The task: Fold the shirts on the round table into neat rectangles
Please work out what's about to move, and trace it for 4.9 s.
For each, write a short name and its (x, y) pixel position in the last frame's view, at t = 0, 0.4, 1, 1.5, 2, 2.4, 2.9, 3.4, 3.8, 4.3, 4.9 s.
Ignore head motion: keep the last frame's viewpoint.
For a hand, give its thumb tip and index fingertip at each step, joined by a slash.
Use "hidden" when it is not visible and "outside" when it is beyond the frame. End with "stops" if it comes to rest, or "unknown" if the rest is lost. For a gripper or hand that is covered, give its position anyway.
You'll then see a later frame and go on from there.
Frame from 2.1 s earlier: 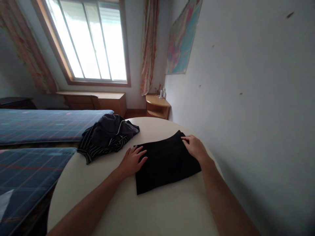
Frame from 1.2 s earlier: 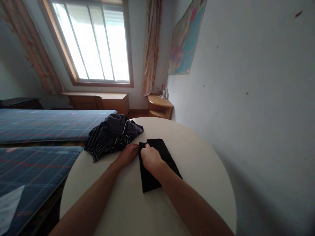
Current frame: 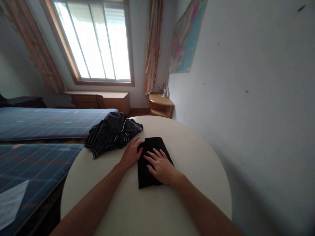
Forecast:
folded black shirt: (155, 163) (155, 163) (152, 171) (152, 172) (162, 159) (182, 139) (192, 135) stops
left hand: (141, 148)/(143, 142) (142, 148)/(145, 143) (140, 146)/(139, 147) (145, 148)/(148, 147) (140, 145)/(141, 142) (142, 151)/(142, 146) (141, 151)/(142, 146) (129, 138)/(130, 132) (124, 139)/(124, 130) (123, 139)/(125, 132) (121, 134)/(123, 133)
right hand: (147, 166)/(143, 157) (143, 170)/(142, 157) (136, 184)/(136, 164) (134, 197)/(132, 168) (144, 173)/(143, 158) (174, 145)/(173, 139) (183, 139)/(183, 135) (180, 145)/(184, 137) (183, 144)/(183, 137) (181, 145)/(182, 139) (179, 145)/(181, 139)

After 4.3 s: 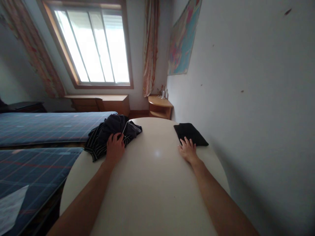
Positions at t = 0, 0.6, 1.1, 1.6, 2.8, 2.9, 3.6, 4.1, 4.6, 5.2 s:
navy polo shirt with white trim: (116, 128) (117, 128) (143, 150) (151, 149) (149, 150) (149, 151) (149, 153) (152, 168) (158, 160) (155, 155)
left hand: (122, 141)/(124, 134) (120, 136)/(122, 135) (147, 145)/(146, 146) (147, 147)/(144, 138) (140, 145)/(142, 144) (140, 145)/(141, 144) (144, 149)/(145, 144) (147, 152)/(148, 155) (152, 165)/(153, 146) (145, 144)/(141, 137)
right hand: (180, 145)/(181, 140) (178, 146)/(180, 140) (161, 162)/(158, 152) (165, 140)/(163, 144) (161, 147)/(160, 145) (162, 146)/(159, 142) (159, 155)/(158, 152) (162, 152)/(160, 153) (171, 139)/(170, 145) (174, 136)/(172, 135)

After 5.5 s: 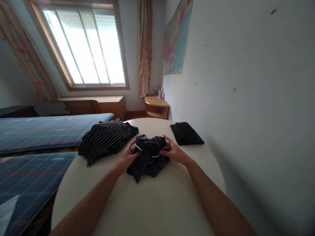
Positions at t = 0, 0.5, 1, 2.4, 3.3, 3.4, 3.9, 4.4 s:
navy polo shirt with white trim: (149, 156) (152, 148) (154, 150) (155, 158) (160, 176) (160, 177) (161, 183) (159, 179)
left hand: (142, 151)/(138, 140) (121, 137)/(121, 131) (141, 150)/(134, 144) (133, 152)/(135, 151) (137, 150)/(137, 147) (138, 153)/(137, 143) (136, 150)/(134, 147) (130, 145)/(130, 144)
right hand: (160, 152)/(162, 135) (178, 133)/(179, 129) (163, 154)/(165, 138) (165, 148)/(165, 138) (163, 152)/(162, 151) (161, 152)/(160, 150) (164, 160)/(163, 155) (168, 144)/(168, 143)

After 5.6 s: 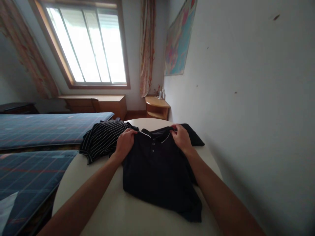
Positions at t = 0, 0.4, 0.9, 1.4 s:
navy polo shirt with white trim: (157, 172) (154, 147) (154, 149) (152, 147)
left hand: (133, 133)/(138, 134) (143, 129)/(142, 120) (139, 140)/(140, 136) (130, 153)/(126, 144)
right hand: (171, 130)/(170, 127) (166, 123)/(163, 116) (163, 147)/(162, 145) (155, 171)/(151, 158)

